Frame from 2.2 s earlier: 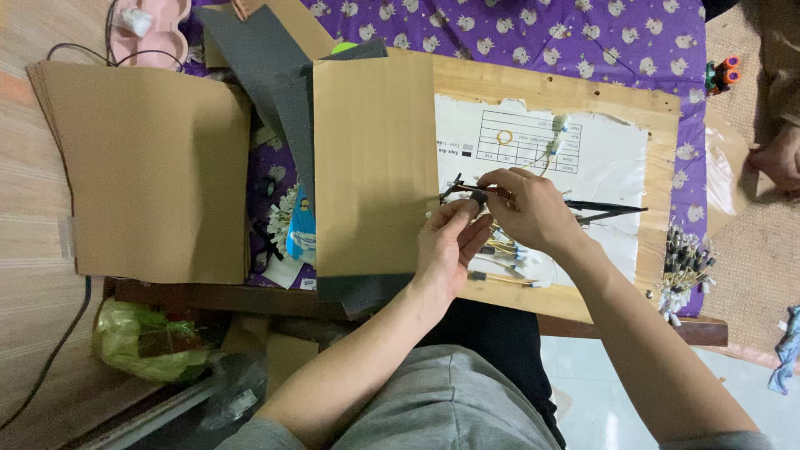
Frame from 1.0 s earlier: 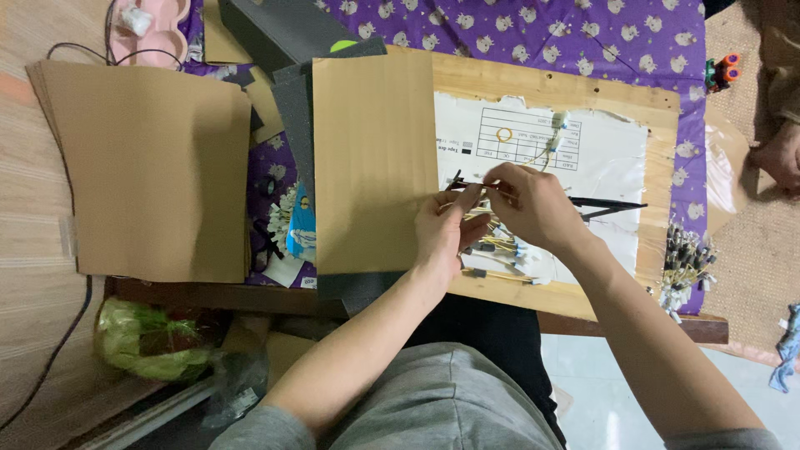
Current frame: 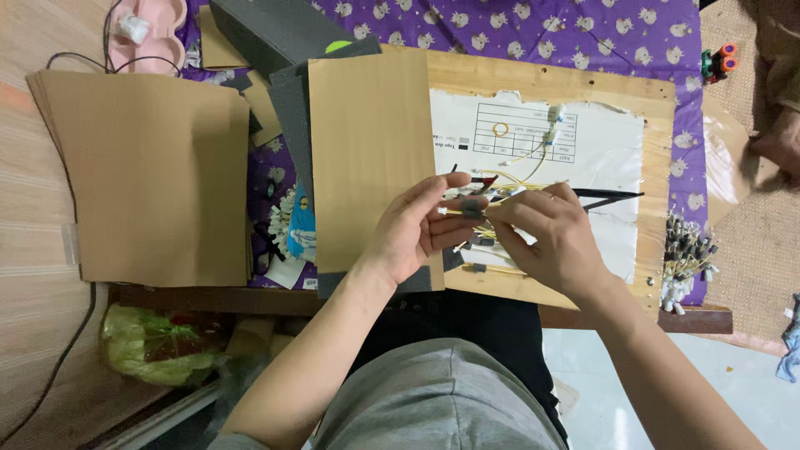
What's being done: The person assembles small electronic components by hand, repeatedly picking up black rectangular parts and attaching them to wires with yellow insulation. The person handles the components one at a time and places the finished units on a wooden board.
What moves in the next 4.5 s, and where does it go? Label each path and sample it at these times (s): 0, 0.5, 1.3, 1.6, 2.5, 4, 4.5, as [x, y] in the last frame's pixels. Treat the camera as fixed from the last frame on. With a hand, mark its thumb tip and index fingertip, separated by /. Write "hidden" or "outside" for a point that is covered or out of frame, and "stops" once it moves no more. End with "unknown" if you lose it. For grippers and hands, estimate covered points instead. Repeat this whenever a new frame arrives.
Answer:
yellow wire with white connectors: [488, 211] [483, 231] hidden hidden hidden hidden hidden
yellow wire with white connectors: hidden hidden [528, 152] [518, 153] [477, 184] [484, 184] [483, 199]
small black foam rectangle: [472, 207] [475, 229] hidden hidden hidden hidden hidden
small black foam rectangle: hidden hidden [424, 278] [416, 284] [458, 218] [472, 188] [467, 190]
left hand: [440, 187]/[462, 179] [471, 237]/[484, 188] [412, 289]/[419, 261] [428, 302]/[424, 287] [452, 218]/[451, 194] [471, 187]/[467, 211] [442, 176]/[474, 191]
right hand: [495, 224]/[492, 215] [496, 235]/[494, 244] [538, 150]/[532, 152] [531, 155]/[528, 152] [480, 188]/[480, 180] [488, 185]/[490, 176] [488, 202]/[488, 195]

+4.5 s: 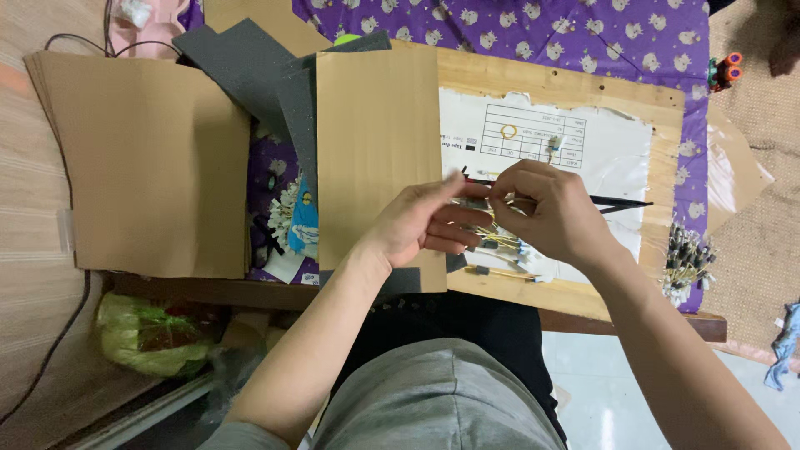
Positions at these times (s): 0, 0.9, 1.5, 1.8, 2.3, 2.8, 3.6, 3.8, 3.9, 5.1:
yellow wire with white connectors: hidden hidden hidden hidden [540, 138] [493, 176] [490, 180] [488, 180] [485, 180] [494, 195]
small black foam rectangle: [476, 191] [475, 210] hidden hidden hidden hidden hidden hidden hidden hidden
small black foam rectangle: hidden hidden hidden [408, 278] [404, 270] [404, 236] [506, 220] [482, 196] [480, 190] [481, 184]
left hand: [453, 176]/[484, 192] [472, 226]/[470, 165] [439, 219]/[445, 211] [396, 283]/[405, 264] [403, 273]/[404, 279] [403, 245]/[399, 230] [502, 230]/[502, 245] [475, 204]/[482, 221] [476, 197]/[485, 213] [439, 163]/[481, 181]
right hand: [498, 204]/[498, 197] [492, 212]/[495, 217] [534, 188]/[528, 178] [527, 175]/[524, 176] [547, 129]/[547, 129] [491, 178]/[489, 170] [491, 189]/[492, 142] [490, 190]/[483, 163] [491, 189]/[484, 166] [502, 199]/[504, 193]

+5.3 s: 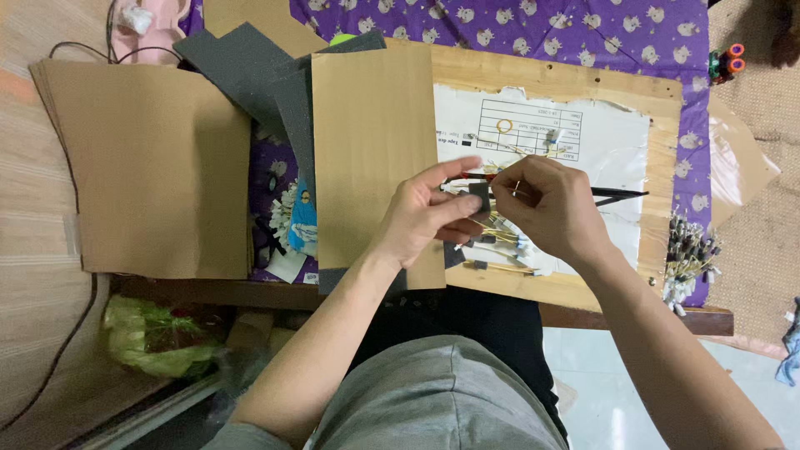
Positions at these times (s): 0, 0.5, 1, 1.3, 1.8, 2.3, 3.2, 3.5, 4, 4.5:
yellow wire with white connectors: [492, 194] [494, 202] [491, 215] [475, 213] hidden hidden hidden hidden hidden hidden
yellow wire with white connectors: hidden hidden hidden hidden hidden [574, 89] [486, 177] [486, 178] [486, 179] [494, 174]
small black foam rectangle: [479, 199] [484, 193] [484, 215] hidden hidden hidden hidden hidden hidden hidden
small black foam rectangle: hidden hidden hidden hidden [401, 278] [393, 285] [456, 199] [472, 190] [474, 184] [477, 178]
left hand: [474, 200]/[478, 164] [448, 168]/[469, 154] [486, 226]/[487, 181] [473, 207]/[470, 198] [403, 255]/[408, 237] [401, 307]/[386, 304] [439, 205]/[441, 197] [464, 199]/[461, 193] [465, 190]/[464, 189] [455, 185]/[480, 203]
right hand: [499, 190]/[502, 186] [503, 210]/[506, 204] [504, 218]/[500, 225] [543, 149]/[543, 143] [522, 146]/[509, 142] [579, 85]/[586, 79] [484, 179]/[485, 172] [489, 187]/[494, 175] [487, 187]/[492, 175] [498, 176]/[502, 170]

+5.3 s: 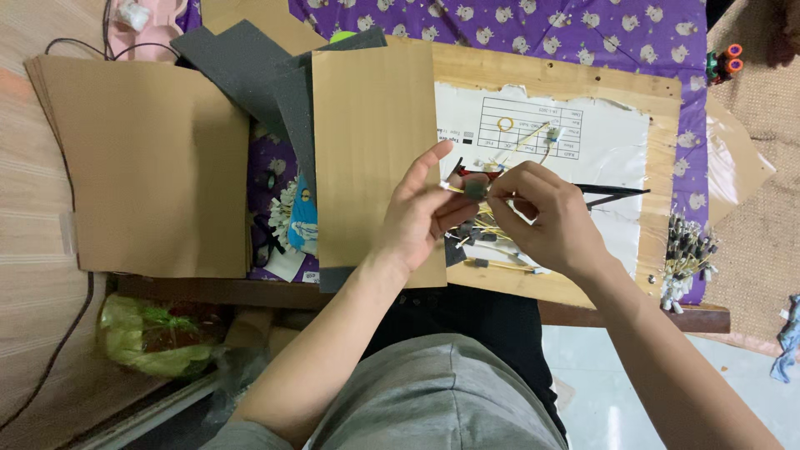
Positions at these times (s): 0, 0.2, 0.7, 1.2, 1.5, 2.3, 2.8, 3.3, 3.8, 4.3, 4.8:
yellow wire with white connectors: [488, 194] [489, 197] [472, 214] hidden hidden hidden hidden hidden hidden hidden hidden
yellow wire with white connectors: hidden hidden hidden [525, 135] [551, 78] [488, 177] [490, 177] [489, 177] [498, 192] [491, 193] [492, 202]
small black foam rectangle: hidden hidden hidden [389, 280] [384, 287] [467, 197] [479, 188] [478, 184] [483, 181] [476, 187] [479, 200]
left hand: [452, 181]/[449, 141] [441, 165]/[453, 139] [462, 214]/[457, 186] [394, 239]/[399, 225] [388, 296]/[390, 282] [453, 205]/[449, 193] [467, 198]/[467, 199] [473, 185]/[472, 194] [441, 161]/[483, 180] [465, 190]/[458, 149] [480, 210]/[473, 149]
right hand: [494, 203]/[497, 196] [494, 205]/[501, 199] [519, 169]/[519, 163] [524, 138]/[531, 139] [546, 88]/[547, 87] [493, 185]/[491, 172] [493, 189]/[489, 171] [498, 189]/[492, 173] [508, 199]/[508, 190] [499, 200]/[503, 193] [500, 204]/[501, 205]

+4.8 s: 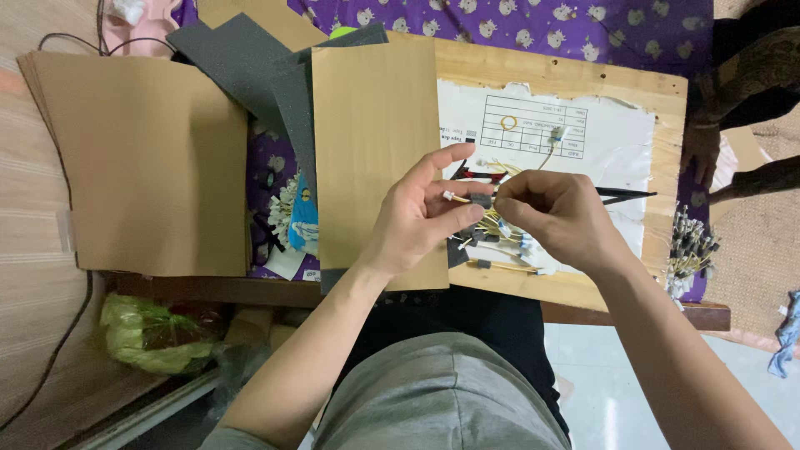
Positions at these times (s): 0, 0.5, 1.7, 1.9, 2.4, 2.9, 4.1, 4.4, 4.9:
yellow wire with white connectors: hidden hidden [501, 120] [484, 139] [490, 134] [491, 127] [488, 174] stops
small black foam rectangle: hidden hidden [395, 246] [409, 227] [427, 217] [432, 212] [463, 194] [478, 187] [478, 180]
left hand: [481, 212]/[473, 149] [481, 206]/[482, 191] [382, 266]/[377, 257] [398, 241]/[395, 234] [409, 229]/[406, 219] [423, 219]/[415, 211] [453, 205]/[451, 199] [473, 194]/[470, 199] [471, 185]/[469, 191]
right hand: [501, 204]/[502, 206] [543, 144]/[538, 140] [512, 117]/[510, 117] [486, 141]/[491, 136] [491, 139]/[495, 133] [492, 139]/[505, 127] [495, 176]/[500, 169] stops

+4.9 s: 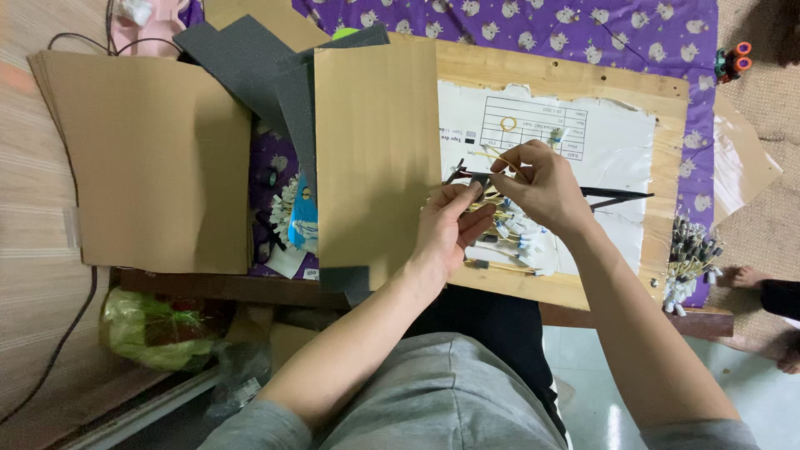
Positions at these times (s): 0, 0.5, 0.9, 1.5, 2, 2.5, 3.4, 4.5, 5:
yellow wire with white connectors: [490, 175] [493, 174] [496, 177] [490, 181] [486, 188] [473, 206] hidden hidden hidden
yellow wire with white connectors: [506, 161] [508, 160] [516, 160] [513, 166] [511, 176] [509, 162] [493, 170] [495, 180] [501, 183]
small black foam rectangle: hidden hidden hidden hidden hidden hidden [348, 278] [483, 185] [492, 165]
left hand: [473, 186]/[470, 192] [475, 180]/[477, 201] [458, 154]/[485, 165] [458, 171]/[467, 156] [479, 196]/[482, 162] [454, 214]/[456, 200] [359, 309]/[336, 297] [479, 188]/[480, 192] [455, 155]/[491, 179]
right hand: [494, 179]/[498, 171] [500, 179]/[502, 170] [504, 176]/[507, 175] [499, 182]/[506, 180] [497, 190]/[501, 189] [505, 173]/[498, 155] [497, 179]/[495, 134] [503, 185]/[497, 175] [509, 187]/[510, 181]

